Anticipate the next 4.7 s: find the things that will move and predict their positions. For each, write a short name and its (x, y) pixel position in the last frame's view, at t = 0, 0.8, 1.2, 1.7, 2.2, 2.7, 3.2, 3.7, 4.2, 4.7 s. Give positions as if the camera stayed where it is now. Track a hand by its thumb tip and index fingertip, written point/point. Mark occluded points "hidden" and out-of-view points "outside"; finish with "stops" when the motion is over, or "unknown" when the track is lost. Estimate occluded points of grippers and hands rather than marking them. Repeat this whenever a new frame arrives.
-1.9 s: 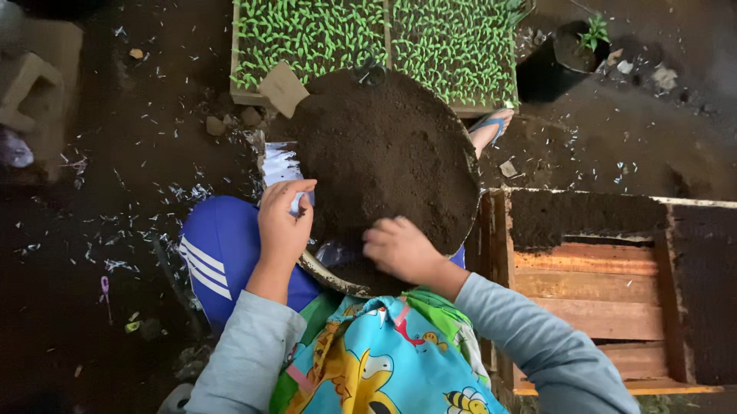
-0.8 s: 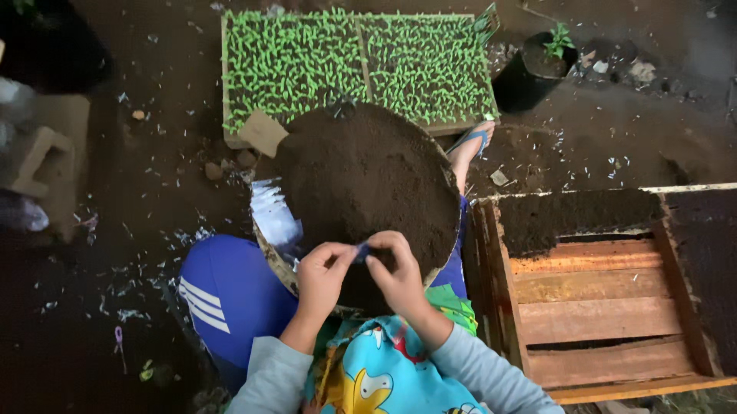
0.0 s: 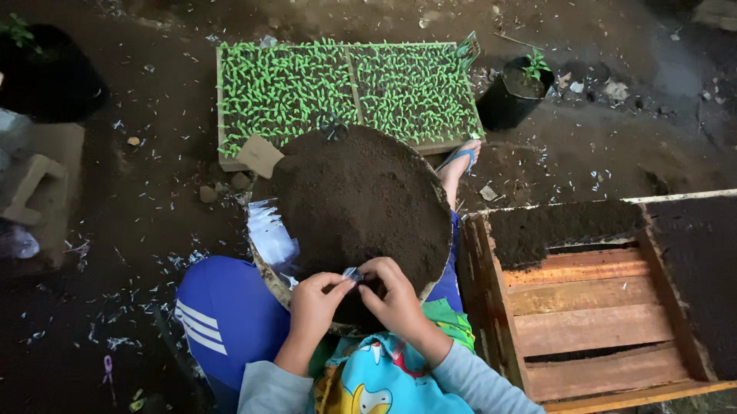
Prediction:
small clear plastic seedling bag: (352, 275) (343, 265) (292, 236) (340, 222) (367, 216) (353, 210) (355, 214) (348, 214) (378, 245) (558, 253)
left hand: (350, 283)/(349, 284) (348, 266)/(333, 246) (273, 233)/(269, 234) (325, 214)/(323, 213) (357, 208)/(358, 209) (346, 206)/(348, 204) (349, 205)/(351, 204) (346, 214)/(349, 206) (368, 236)/(372, 230) (281, 295)/(269, 293)
right hand: (364, 286)/(359, 273) (349, 292)/(351, 280) (323, 251)/(305, 233) (375, 202)/(375, 188) (422, 149)/(456, 133) (381, 158)/(369, 161) (382, 199)/(381, 193) (374, 202)/(369, 193) (379, 256)/(380, 230) (559, 255)/(573, 253)

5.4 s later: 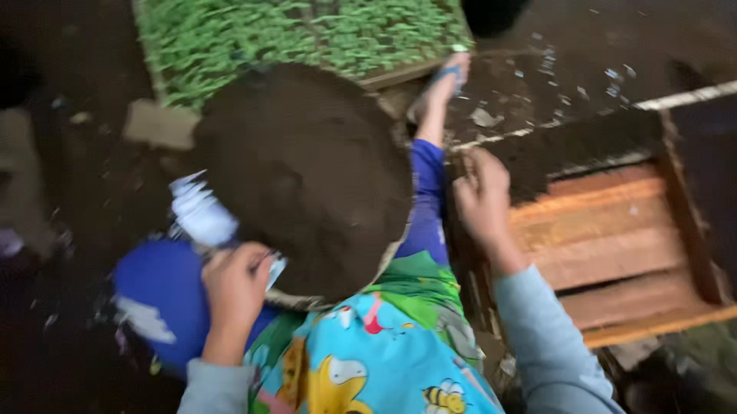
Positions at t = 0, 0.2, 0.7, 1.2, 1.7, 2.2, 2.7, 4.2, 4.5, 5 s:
small clear plastic seedling bag: (274, 270) (275, 266) (271, 252) (289, 260) (290, 268) (285, 251) (283, 197) (285, 192) (284, 193) (277, 193)
left hand: (269, 261)/(265, 253) (276, 260)/(268, 251) (291, 271)/(233, 222) (285, 258)/(283, 258) (290, 265)/(287, 265) (293, 251)/(275, 228) (271, 188)/(270, 191) (285, 182)/(287, 180) (282, 184)/(287, 179) (277, 199)/(273, 185)
right hand: (462, 181)/(464, 154) (317, 254)/(307, 221) (292, 250)/(296, 255) (319, 241)/(309, 240) (303, 273)/(299, 260) (307, 270)/(307, 259) (360, 228)/(383, 196) (310, 163)/(315, 143) (346, 140)/(337, 136) (303, 204)/(294, 172)

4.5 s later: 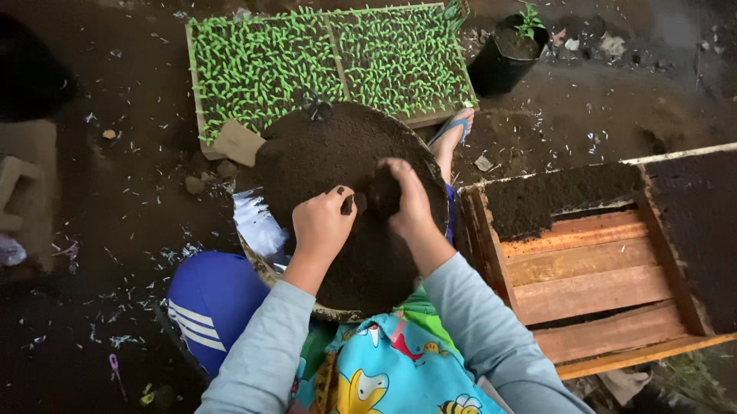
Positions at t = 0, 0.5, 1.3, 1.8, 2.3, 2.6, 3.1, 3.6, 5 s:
small clear plastic seedling bag: (354, 204) (346, 203) (558, 220) (535, 220) hidden hidden hidden hidden hidden
small clear plastic seedling bag: hidden hidden hidden hidden hidden hidden (340, 248) (351, 242) (348, 217)
left hand: (346, 197)/(350, 193) (339, 210)/(335, 198) (350, 228)/(356, 205) (288, 239)/(286, 218) (277, 233)/(286, 209) (259, 233)/(262, 212) (311, 242)/(327, 234) (348, 245)/(348, 244) (330, 207)/(327, 214)
right hand: (396, 166)/(386, 162) (363, 216)/(360, 187) (546, 224)/(560, 213) (545, 218)/(553, 213) (368, 262)/(355, 241) (305, 285)/(285, 272) (350, 245)/(347, 241) (370, 249)/(368, 235) (391, 213)/(409, 195)

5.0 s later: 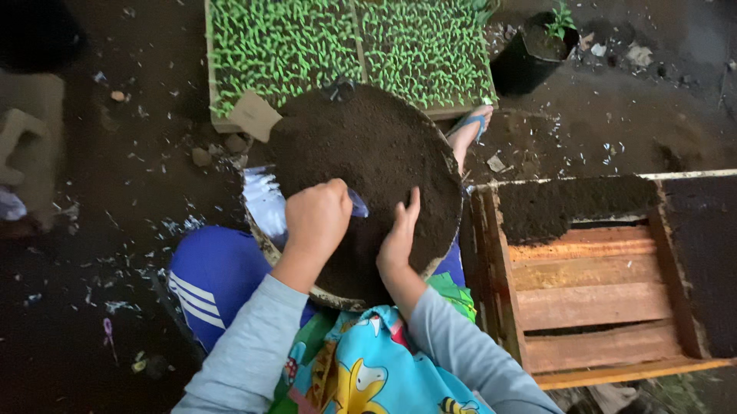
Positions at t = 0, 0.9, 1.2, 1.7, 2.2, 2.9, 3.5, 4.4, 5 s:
small clear plastic seedling bag: (357, 206) (356, 206) (352, 207) (359, 207) (353, 207) (521, 233) (562, 229) hidden hidden
small clear plastic seedling bag: hidden hidden hidden hidden hidden hidden (302, 235) (349, 243) (351, 244)
left hand: (340, 194)/(336, 200) (348, 201)/(349, 215) (350, 200)/(352, 196) (352, 200)/(354, 197) (346, 209)/(349, 199) (253, 227)/(244, 220) (289, 228)/(285, 225) (342, 239)/(338, 247) (346, 235)/(351, 237)
right hand: (400, 205)/(420, 189) (373, 140)/(364, 148) (383, 147)/(384, 134) (401, 173)/(397, 164) (365, 216)/(372, 183) (507, 234)/(518, 224) (564, 225)/(564, 228) (363, 237)/(361, 235) (364, 240)/(360, 236)

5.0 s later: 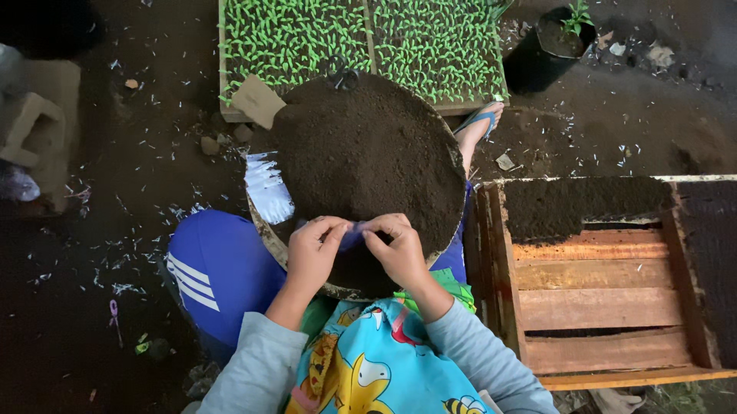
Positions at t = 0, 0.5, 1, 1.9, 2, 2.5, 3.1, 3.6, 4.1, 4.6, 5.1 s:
small clear plastic seedling bag: (351, 236) (354, 238) (353, 239) (354, 244) (355, 245) (359, 242) (340, 215) (305, 197) (363, 189) (369, 195) (367, 196)
left hand: (346, 226)/(351, 228) (349, 231)/(350, 233) (350, 223)/(355, 224) (353, 234)/(354, 233) (353, 236)/(354, 235) (352, 233)/(360, 228) (331, 211)/(327, 204) (285, 191)/(282, 196) (348, 178)/(351, 177) (361, 197)/(359, 200) (358, 190)/(359, 189)
right hand: (364, 232)/(360, 227) (365, 232)/(359, 218) (363, 227)/(364, 230) (361, 243)/(367, 234) (363, 243)/(367, 236) (359, 248)/(357, 240) (344, 250)/(346, 230) (341, 158)/(328, 136) (424, 161)/(404, 152) (384, 128)/(371, 136) (385, 168)/(386, 149)

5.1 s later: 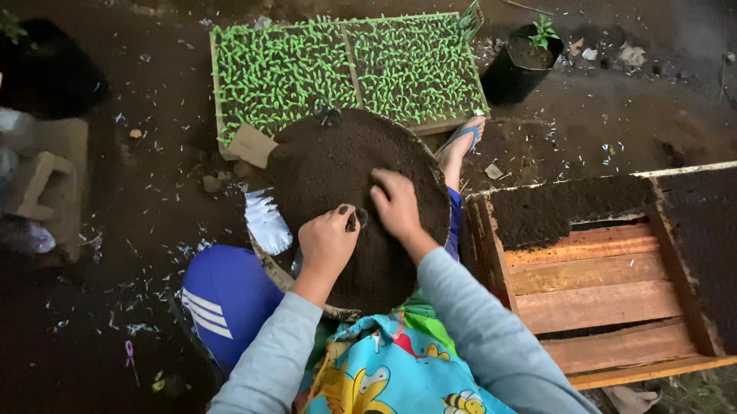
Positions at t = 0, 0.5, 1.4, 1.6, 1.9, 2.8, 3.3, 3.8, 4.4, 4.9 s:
small clear plastic seedling bag: (357, 217) (354, 215) (350, 215) (348, 217) (342, 215) (529, 224) hidden hidden hidden hidden
small clear plastic seedling bag: (297, 265) (297, 265) (297, 265) (297, 265) (297, 265) (297, 265) (329, 251) (359, 238) (357, 233) (360, 254)
left hand: (348, 213)/(350, 212) (345, 211)/(346, 209) (341, 212)/(342, 211) (343, 212)/(343, 211) (337, 218)/(338, 210) (301, 278)/(281, 263) (273, 277)/(270, 272) (351, 244)/(343, 242) (343, 248)/(347, 240) (352, 258)/(350, 258)
right hand: (373, 189)/(372, 172) (368, 210)/(362, 203) (382, 206)/(382, 197) (387, 165)/(377, 161) (349, 181)/(353, 182) (515, 227)/(528, 214) (564, 226)/(563, 224) (416, 239)/(414, 209) (358, 245)/(360, 245) (369, 265)/(369, 246)

